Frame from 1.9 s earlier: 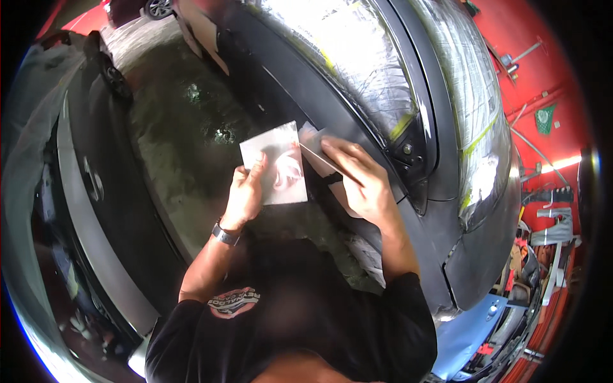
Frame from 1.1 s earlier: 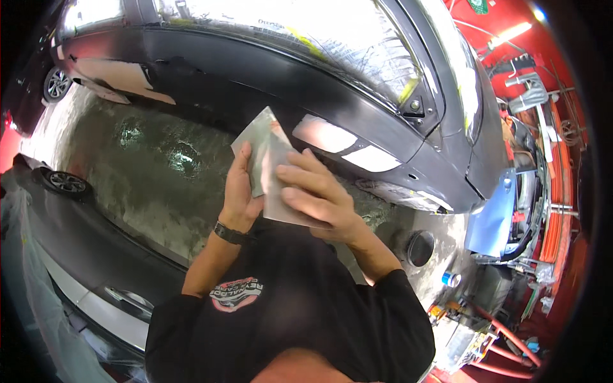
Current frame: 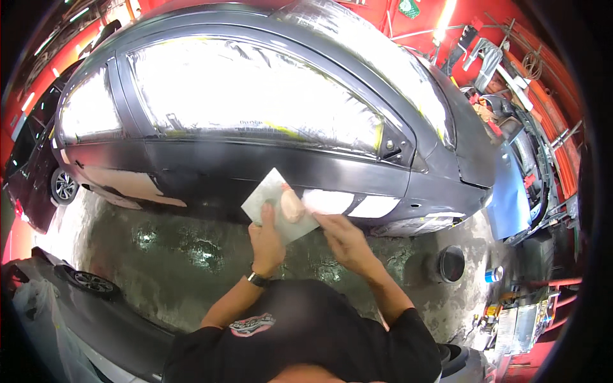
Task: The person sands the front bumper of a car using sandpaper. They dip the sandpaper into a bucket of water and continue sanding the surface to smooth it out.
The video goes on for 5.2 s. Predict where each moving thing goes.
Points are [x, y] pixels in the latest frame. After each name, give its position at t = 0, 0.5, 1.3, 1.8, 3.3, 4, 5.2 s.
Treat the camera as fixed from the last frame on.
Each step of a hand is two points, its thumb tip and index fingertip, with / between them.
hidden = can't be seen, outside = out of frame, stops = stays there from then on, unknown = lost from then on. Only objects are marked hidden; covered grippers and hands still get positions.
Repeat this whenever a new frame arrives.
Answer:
metal spreader with pink filler blob: [278, 205] [244, 209] [230, 157] [239, 141] [249, 139] [227, 173] [217, 189]
flat metal putty spreader: [316, 216] [272, 192] [233, 181] [297, 151] [292, 150] [248, 193] [243, 160]
left hand: [267, 205]/[278, 200] [232, 203]/[247, 208] [222, 160]/[246, 152] [226, 142]/[240, 140] [234, 134]/[247, 130] [219, 173]/[234, 181] [206, 182]/[222, 186]
right hand: [329, 231]/[321, 214] [276, 218]/[256, 196] [239, 203]/[224, 184] [297, 174]/[283, 154] [297, 165]/[281, 144] [255, 213]/[238, 203] [252, 181]/[233, 168]

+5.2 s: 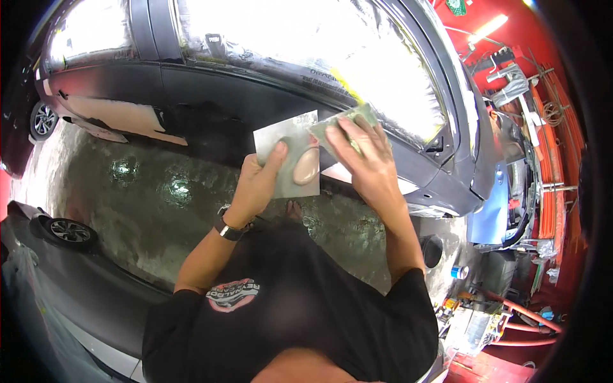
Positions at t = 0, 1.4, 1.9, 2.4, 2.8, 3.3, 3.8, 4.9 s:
metal spreader with pink filler blob: [290, 155] [288, 154] [273, 131] [301, 150] [298, 153] [301, 127] [279, 151] [296, 125]
flat metal putty spreader: [345, 132] [345, 144] [331, 175] [346, 170] [359, 160] [360, 160] [467, 136] [407, 87]
left hand: [280, 144]/[294, 150] [282, 146]/[293, 152] [261, 120]/[277, 118] [286, 132]/[307, 134] [310, 123]/[318, 139] [299, 106]/[303, 118] [271, 136]/[280, 139] [282, 105]/[303, 114]
right hand: [348, 159]/[332, 140] [342, 178]/[331, 150] [333, 200]/[326, 181] [354, 186]/[341, 165] [361, 194]/[343, 179] [370, 179]/[353, 163] [472, 145]/[475, 137] [424, 98]/[420, 89]

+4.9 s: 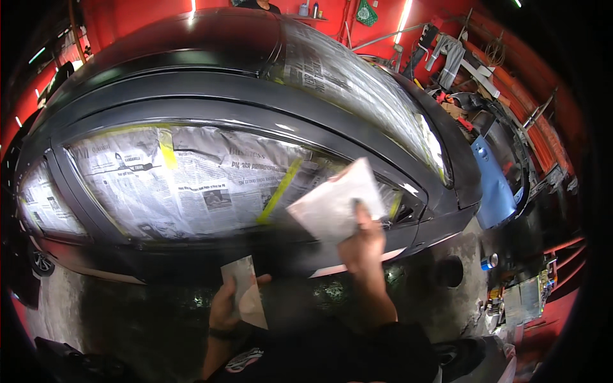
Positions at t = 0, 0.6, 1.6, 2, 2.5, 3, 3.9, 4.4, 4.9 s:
metal spreader with pink filler blob: [246, 290] [210, 339] [229, 321] [251, 297] [231, 302] [229, 298] [224, 296] stops
flat metal putty spreader: [337, 202] [269, 265] [380, 209] [349, 108] [332, 109] [337, 105] [321, 106] [330, 105] [332, 121]
left hand: [225, 280]/[249, 273] [199, 338]/[212, 334] [218, 315]/[229, 310] [237, 291]/[249, 285] [220, 293]/[232, 287] [216, 289]/[229, 284] [212, 286]/[224, 283] stops
right hand: [358, 209]/[353, 191] [284, 280]/[266, 259] [390, 219]/[380, 208] [374, 116]/[353, 102] [351, 120]/[332, 104] [355, 118]/[335, 99] [346, 127]/[325, 104] [354, 122]/[334, 102] [349, 143]/[328, 119]

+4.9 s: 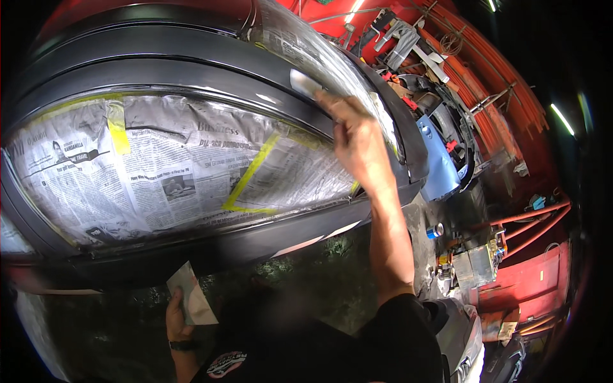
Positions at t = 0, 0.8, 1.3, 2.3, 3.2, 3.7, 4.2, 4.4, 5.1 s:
metal spreader with pink filler blob: [192, 295] [193, 294] [193, 295] [190, 295] [204, 266] [231, 257] [229, 260] [255, 263] [211, 242]
flat metal putty spreader: [321, 96] [306, 109] [326, 85] [318, 87] [322, 220] [299, 239] [275, 267] [291, 255] [279, 260]
left hand: [177, 288]/[188, 278] [177, 285]/[188, 277] [177, 287]/[187, 278] [174, 287]/[185, 279] [188, 265]/[203, 254] [221, 253]/[228, 240] [217, 260]/[230, 248] [239, 256]/[252, 248] [191, 244]/[205, 233]
right hand: [336, 121]/[319, 93] [329, 127]/[312, 100] [340, 100]/[328, 78] [333, 108]/[316, 81] [332, 230]/[332, 215] [307, 251]/[292, 229] [285, 276]/[277, 253] [296, 265]/[286, 248] [291, 281]/[274, 276]

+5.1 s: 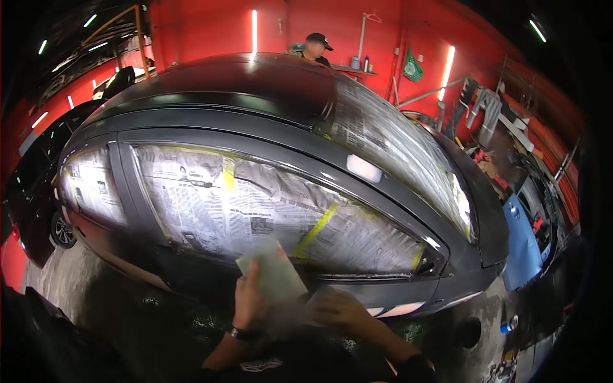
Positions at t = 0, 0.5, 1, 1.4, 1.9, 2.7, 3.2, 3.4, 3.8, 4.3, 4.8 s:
metal spreader with pink filler blob: [273, 273] [287, 289] [280, 281] [304, 321] [336, 369] [309, 367] [282, 356] [278, 348] [281, 335] [293, 337] [277, 334]
flat metal putty spreader: [321, 304] [312, 294] [315, 330] [327, 355] [377, 370] outside [366, 363] [358, 356] [330, 346] [313, 351] [316, 348]
left hand: [257, 267]/[272, 267] [278, 286]/[298, 286] [268, 280]/[284, 274] [297, 317]/[308, 314] [332, 363]/[337, 364] [302, 363]/[322, 362] [271, 348]/[282, 344] [266, 344]/[275, 340] [270, 336]/[278, 328] [282, 338]/[292, 332] [266, 337]/[274, 329]
right hand: [325, 326]/[312, 315] [313, 315]/[306, 300] [336, 328]/[326, 321] [332, 366]/[337, 350] outside/[369, 370] outside [364, 374]/[371, 359] [359, 366]/[363, 354] [329, 351]/[329, 344] [311, 358]/[306, 354] [319, 352]/[312, 346]

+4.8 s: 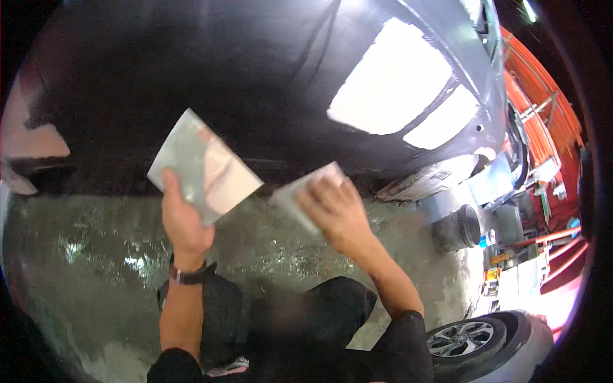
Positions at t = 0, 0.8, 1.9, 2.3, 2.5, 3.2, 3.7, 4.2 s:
metal spreader with pink filler blob: [204, 168] [232, 205] [223, 212] [215, 208] [207, 192] [207, 186] [204, 191] [210, 195]
flat metal putty spreader: [310, 196] [332, 73] [320, 82] [308, 130] [306, 151] [271, 219] [356, 13] [306, 111]
left hand: [174, 176]/[197, 160] [202, 197]/[225, 187] [189, 205]/[211, 196] [182, 201]/[202, 190] [180, 193]/[200, 178] [186, 196]/[195, 179] [174, 189]/[195, 176] [179, 191]/[200, 180]
right hand: [318, 213]/[303, 190] [349, 95]/[336, 52] [339, 107]/[320, 64] [310, 143]/[298, 118] [305, 168]/[297, 143] [284, 229]/[261, 214] [375, 40]/[362, 5] [319, 124]/[307, 93]

